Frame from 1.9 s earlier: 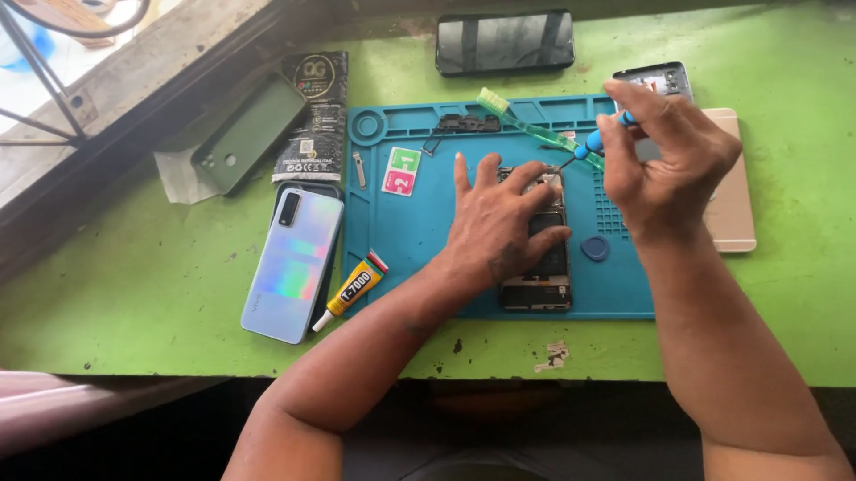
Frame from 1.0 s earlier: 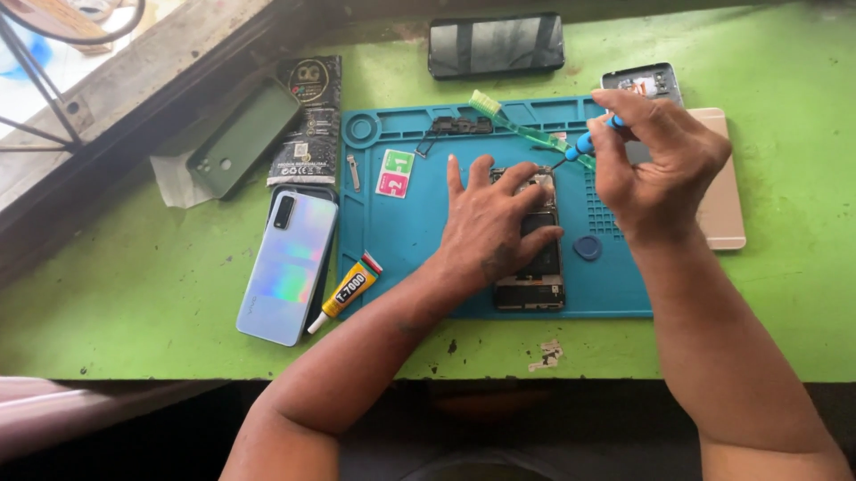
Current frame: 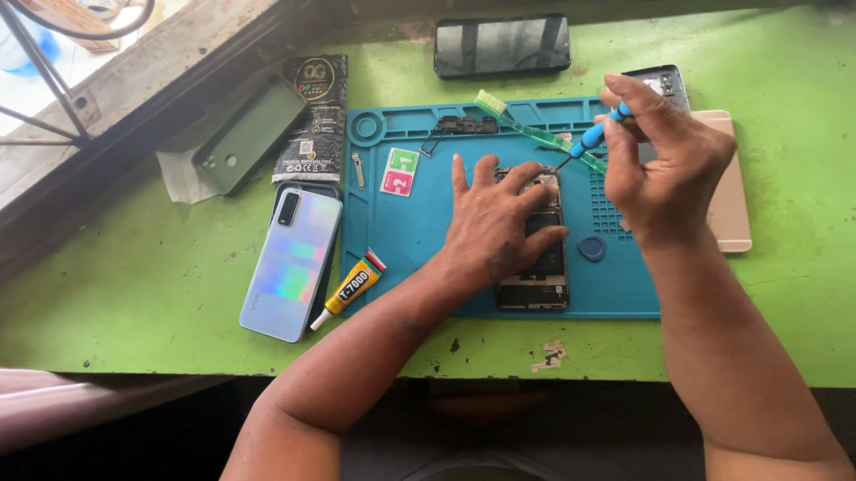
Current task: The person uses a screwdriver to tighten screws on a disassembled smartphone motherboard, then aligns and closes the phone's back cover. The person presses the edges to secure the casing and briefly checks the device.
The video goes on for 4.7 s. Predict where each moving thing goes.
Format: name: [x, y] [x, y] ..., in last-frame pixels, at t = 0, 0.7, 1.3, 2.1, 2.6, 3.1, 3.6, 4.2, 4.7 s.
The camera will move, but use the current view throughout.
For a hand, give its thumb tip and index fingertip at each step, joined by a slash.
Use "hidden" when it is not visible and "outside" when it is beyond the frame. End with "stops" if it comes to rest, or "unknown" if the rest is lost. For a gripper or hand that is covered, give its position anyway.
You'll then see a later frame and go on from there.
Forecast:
blue precision screwdriver: [594, 136] [586, 137] [589, 140] [586, 127] [551, 143] [550, 144] [536, 144] [579, 128] [595, 125]
left hand: [565, 236]/[550, 203] [564, 237]/[549, 203] [564, 237]/[549, 201] [425, 146]/[441, 113] [395, 137]/[406, 100] [408, 140]/[418, 101] [410, 140]/[418, 102] [442, 136]/[455, 123] [498, 155]/[505, 150]
right hand: [615, 118]/[613, 83] [608, 125]/[606, 81] [607, 119]/[609, 88] [621, 115]/[645, 72] [574, 132]/[585, 94] [570, 132]/[583, 93] [555, 135]/[567, 98] [613, 120]/[642, 70] [631, 118]/[668, 58]

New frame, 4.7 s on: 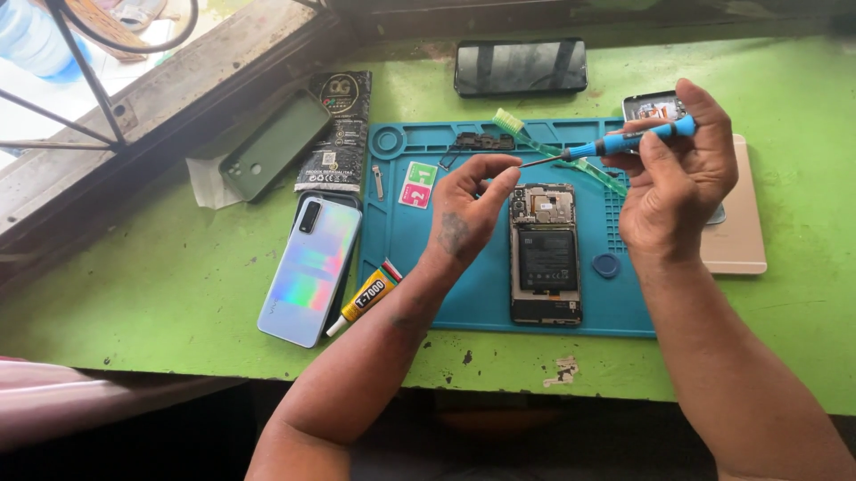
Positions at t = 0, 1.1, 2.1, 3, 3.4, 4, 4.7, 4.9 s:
blue precision screwdriver: [609, 146] [641, 148] [618, 159] [598, 177] [600, 176] [584, 183] [620, 165] [599, 178]
left hand: [513, 172]/[520, 167] [527, 190]/[521, 190] [529, 198]/[523, 198] [529, 204]/[523, 206] [531, 204]/[526, 205] [529, 207]/[524, 206] [595, 281]/[564, 269] [610, 342]/[634, 277]
right hand: [643, 140]/[680, 85] [686, 131]/[734, 81] [653, 145]/[689, 98] [627, 165]/[657, 124] [626, 165]/[667, 118] [604, 174]/[628, 135] [644, 154]/[692, 110] [616, 168]/[654, 126]

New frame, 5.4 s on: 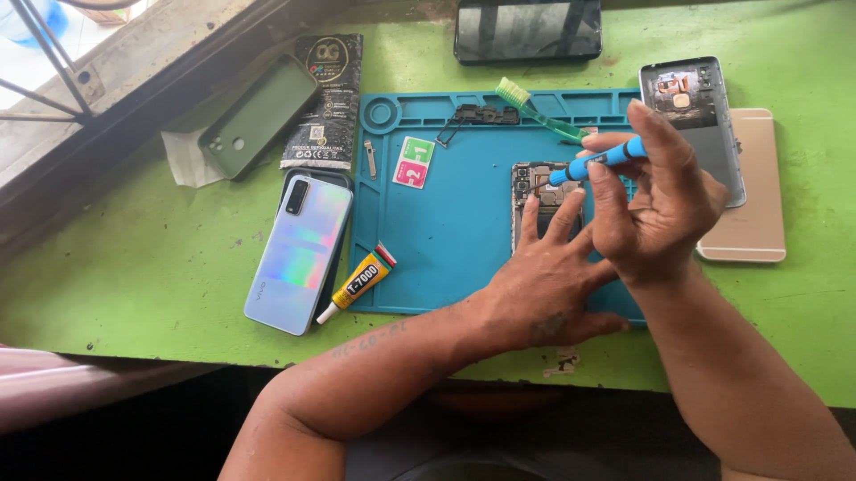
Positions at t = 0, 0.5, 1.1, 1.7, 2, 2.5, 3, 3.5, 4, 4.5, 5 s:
blue precision screwdriver: [586, 167] [572, 176] [566, 175] [565, 175] [564, 176] [562, 177] [562, 178] [561, 183] [553, 184] stops
left hand: [623, 330]/[646, 239] [621, 346]/[648, 239] [623, 346]/[647, 239] [625, 348]/[646, 242] [621, 347]/[645, 242] [624, 349]/[641, 245] [623, 349]/[638, 239] [616, 338]/[629, 226] [619, 341]/[635, 231] [614, 339]/[634, 222] [618, 340]/[639, 231]
right hand: [604, 157]/[636, 110] [586, 164]/[607, 118] [577, 165]/[592, 123] [577, 166]/[592, 122] [577, 166]/[594, 124] [574, 168]/[588, 124] [574, 165]/[587, 126] [565, 172]/[568, 144] [553, 178]/[560, 141] [563, 176]/[550, 146] [563, 175]/[549, 145]

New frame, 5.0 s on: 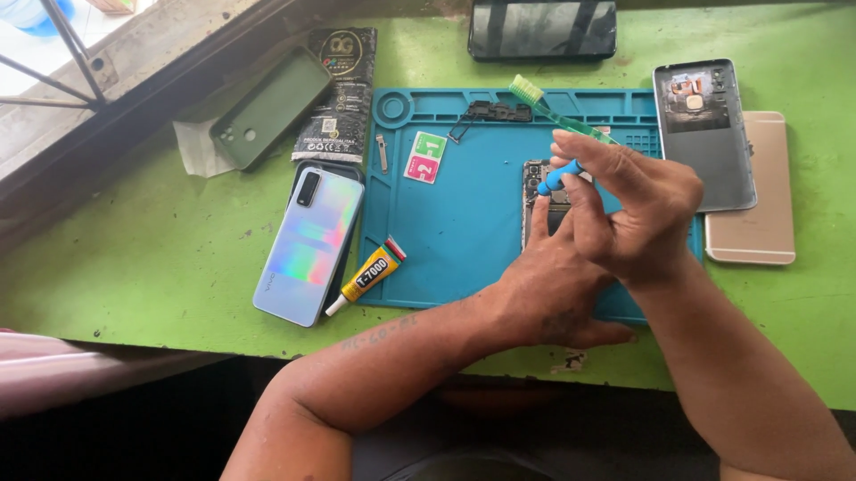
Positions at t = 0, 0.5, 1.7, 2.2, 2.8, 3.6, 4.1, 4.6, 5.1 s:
left hand: [624, 338]/[647, 229] [629, 341]/[644, 229] [625, 341]/[648, 228] [631, 342]/[644, 233] [639, 339]/[650, 216] [634, 340]/[651, 218] [632, 338]/[645, 213] [635, 334]/[650, 211] [641, 342]/[639, 239]

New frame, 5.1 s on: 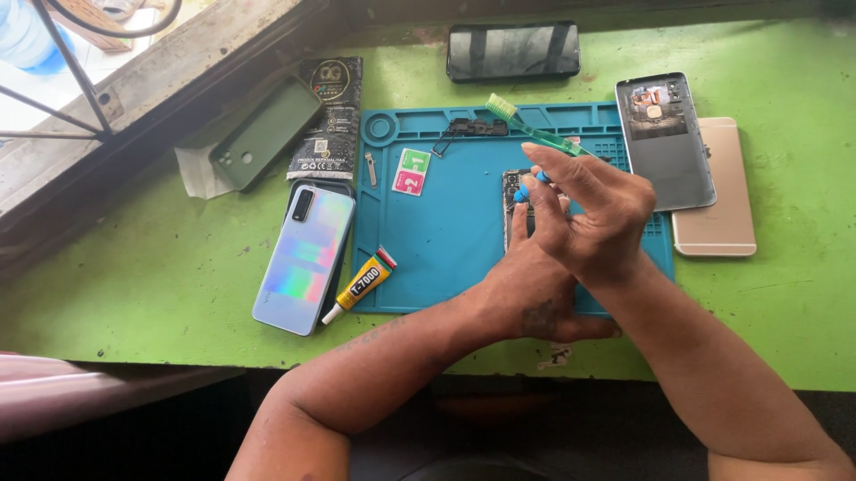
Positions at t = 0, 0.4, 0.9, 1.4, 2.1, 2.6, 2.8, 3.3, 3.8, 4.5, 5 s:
blue precision screwdriver: [531, 186] [531, 184] [528, 183] [526, 186] [636, 122] [628, 125] [608, 130] [560, 142] [557, 144] [631, 126] [647, 130]
left hand: [619, 339]/[613, 241] [615, 339]/[614, 242] [615, 337]/[615, 241] [615, 336]/[613, 243] [610, 335]/[620, 263] [611, 337]/[620, 261] [618, 340]/[626, 267] [630, 351]/[638, 300] [628, 348]/[638, 297] [634, 336]/[600, 313] [557, 204]/[544, 160]
right hand: [533, 175]/[529, 154] [533, 174]/[528, 151] [536, 172]/[524, 150] [527, 176]/[520, 156] [669, 106]/[715, 49] [658, 111]/[705, 52] [639, 117]/[669, 68] [589, 130]/[603, 102] [581, 133]/[592, 105] [666, 110]/[693, 70] [681, 116]/[699, 76]

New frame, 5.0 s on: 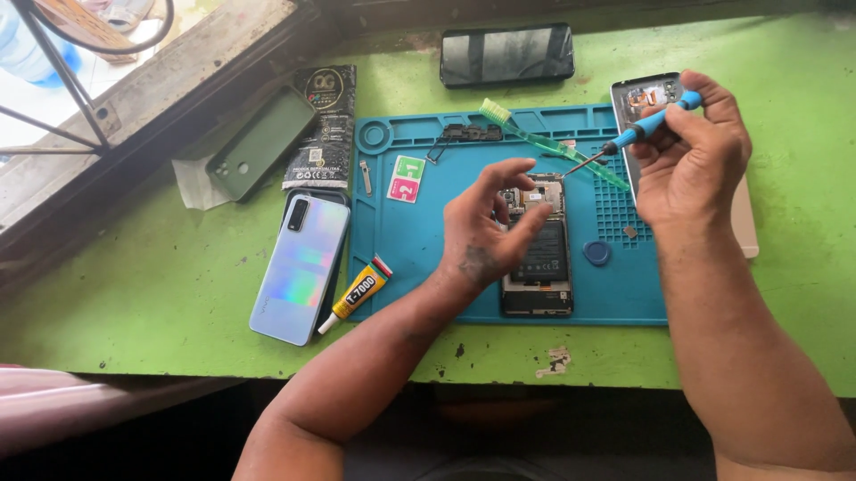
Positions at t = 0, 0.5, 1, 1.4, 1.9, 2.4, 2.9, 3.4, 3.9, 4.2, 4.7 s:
blue precision screwdriver: [635, 132] [616, 139] [611, 142] [615, 139] [608, 138] [610, 142] [608, 143] [598, 147] [595, 147] stops
left hand: [546, 208]/[531, 164] [547, 204]/[538, 183] [540, 200]/[537, 196] [531, 194]/[530, 190] [505, 170]/[511, 170] [493, 166]/[503, 178] stops
right hand: [668, 118]/[685, 77] [649, 121]/[663, 79] [639, 121]/[657, 81] [651, 121]/[671, 80] [646, 128]/[677, 82] [647, 132]/[681, 90] [648, 134]/[679, 92] [632, 136]/[662, 103] [628, 137]/[656, 104] [628, 138]/[656, 103] [624, 140]/[649, 115]

